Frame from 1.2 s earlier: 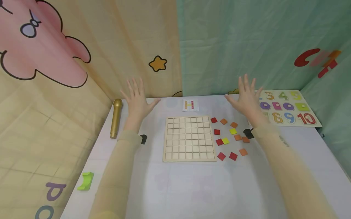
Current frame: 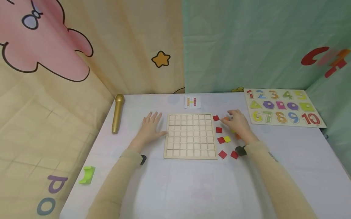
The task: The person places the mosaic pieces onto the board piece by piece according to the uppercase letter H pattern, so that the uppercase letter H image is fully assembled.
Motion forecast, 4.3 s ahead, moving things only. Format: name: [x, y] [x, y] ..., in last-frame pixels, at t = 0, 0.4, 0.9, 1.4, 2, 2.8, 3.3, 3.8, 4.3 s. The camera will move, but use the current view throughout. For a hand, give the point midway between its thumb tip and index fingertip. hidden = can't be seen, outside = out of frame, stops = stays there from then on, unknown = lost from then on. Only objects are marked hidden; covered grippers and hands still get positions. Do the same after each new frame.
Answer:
orange square tile: [225, 119] [226, 119] [226, 119] [194, 115] [179, 121] stops
left hand: [163, 123] [165, 132] [167, 135] [167, 136] unknown
right hand: [225, 116] [225, 120] [225, 120] [193, 117] [178, 123] [177, 123] [182, 120] [222, 116] [234, 119]

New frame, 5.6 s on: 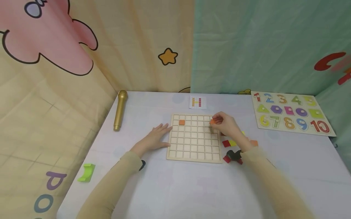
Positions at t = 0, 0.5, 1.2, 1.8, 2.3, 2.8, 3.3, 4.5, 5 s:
orange square tile: [213, 122] [183, 126] stops
orange square tile: [254, 143] [254, 143] [254, 143] [254, 143] [254, 143] [254, 143] [254, 143] [247, 138] [211, 132]
right hand: [211, 122] [181, 128] [181, 130] [182, 129] [182, 126] [231, 129] [255, 137] [244, 140] [209, 133]

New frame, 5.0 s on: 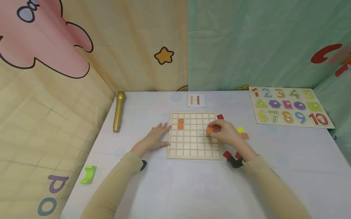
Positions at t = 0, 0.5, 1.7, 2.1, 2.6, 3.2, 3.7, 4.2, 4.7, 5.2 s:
orange square tile: [210, 130] [185, 131] [180, 133] stops
orange square tile: [245, 136] [245, 136] [245, 136] [245, 136] [245, 136] [245, 136] [245, 136] [244, 137] [220, 133] [188, 136]
right hand: [208, 131] [182, 133] [178, 133] [181, 132] [225, 128] [243, 134] [244, 137] [243, 138] [219, 134] [186, 138]

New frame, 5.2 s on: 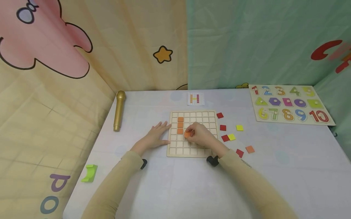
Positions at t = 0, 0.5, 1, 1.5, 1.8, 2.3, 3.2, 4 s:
orange square tile: [187, 134] [180, 136] stops
right hand: [186, 137] [180, 138] [180, 138] [180, 138] [179, 138] [200, 137] [247, 148] [243, 147]

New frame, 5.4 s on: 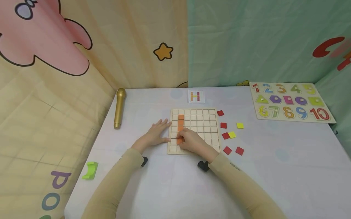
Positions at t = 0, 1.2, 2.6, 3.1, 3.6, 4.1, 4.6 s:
yellow square tile: hidden hidden [228, 124] [191, 127] [188, 128] stops
right hand: [178, 142] [224, 124] [227, 126] [189, 129] [186, 129] [186, 129] [212, 128]

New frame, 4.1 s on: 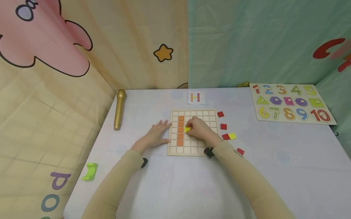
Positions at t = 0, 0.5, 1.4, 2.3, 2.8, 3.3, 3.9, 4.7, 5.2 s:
yellow square tile: [232, 136] [232, 136] [232, 137] [203, 129] [194, 130] stops
right hand: [186, 130] [212, 130] [232, 139] [204, 132] [193, 131] [193, 130] [204, 125] [223, 124] [221, 127]

